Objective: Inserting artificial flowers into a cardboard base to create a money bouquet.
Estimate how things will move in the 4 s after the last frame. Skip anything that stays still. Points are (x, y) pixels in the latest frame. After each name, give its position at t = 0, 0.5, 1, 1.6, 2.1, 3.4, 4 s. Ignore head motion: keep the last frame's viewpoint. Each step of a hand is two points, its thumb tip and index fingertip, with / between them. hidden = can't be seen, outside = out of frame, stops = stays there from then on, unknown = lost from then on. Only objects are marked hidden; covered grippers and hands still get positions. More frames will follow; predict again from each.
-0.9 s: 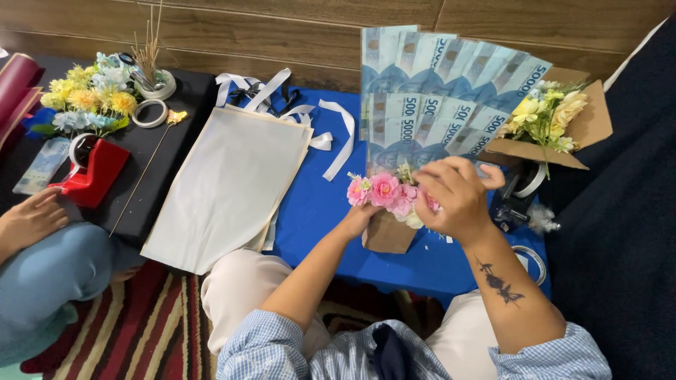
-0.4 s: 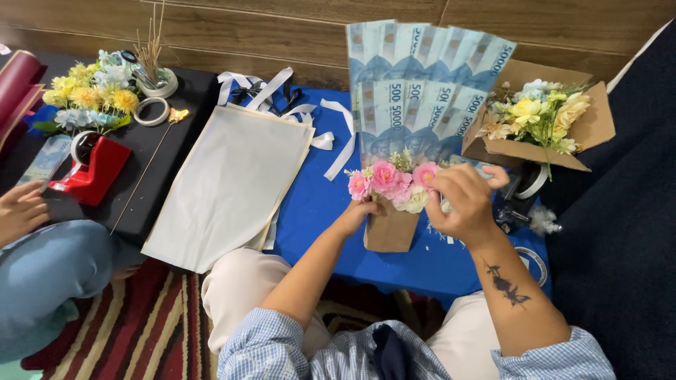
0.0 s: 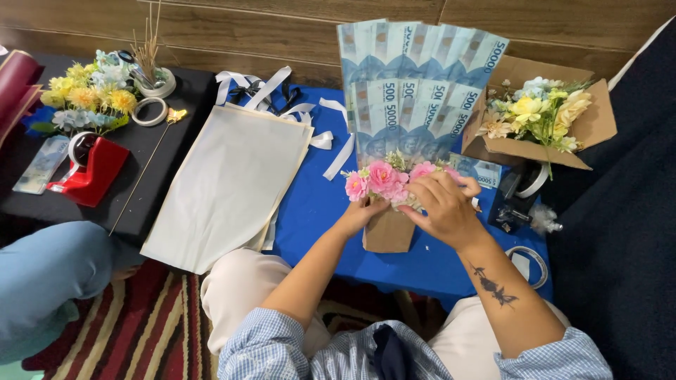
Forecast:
money bouquet with pink flowers and cardboard base: (401, 139) (392, 135) (346, 108) (337, 110) (338, 110) (358, 118) (357, 119)
small white flower: hidden hidden (405, 173) (421, 183) hidden hidden hidden
left hand: (388, 209)/(380, 186) (385, 205)/(376, 181) (356, 184)/(339, 159) (350, 186)/(333, 166) (351, 190)/(336, 170) (361, 195)/(349, 178) (360, 194)/(348, 179)
right hand: (399, 203)/(404, 185) (415, 193)/(419, 191) (458, 168)/(456, 163) (418, 186)/(426, 178) (406, 191)/(402, 183) (427, 196)/(425, 188) (420, 184)/(422, 182)

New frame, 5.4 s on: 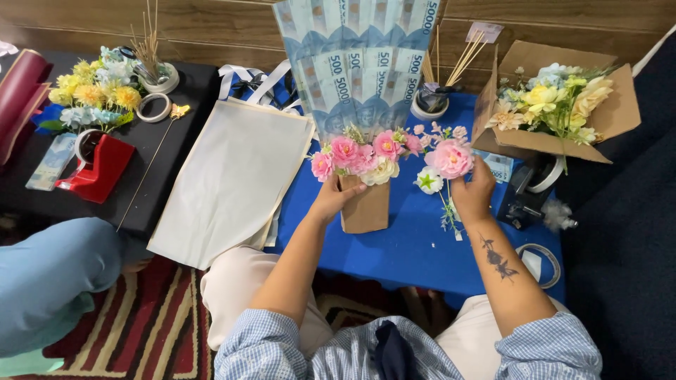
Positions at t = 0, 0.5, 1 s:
pale pink flower sprig: (450, 157) (506, 163) (470, 182)
right hand: (452, 160)/(460, 164) (472, 155)/(477, 149) (432, 164)/(428, 166)

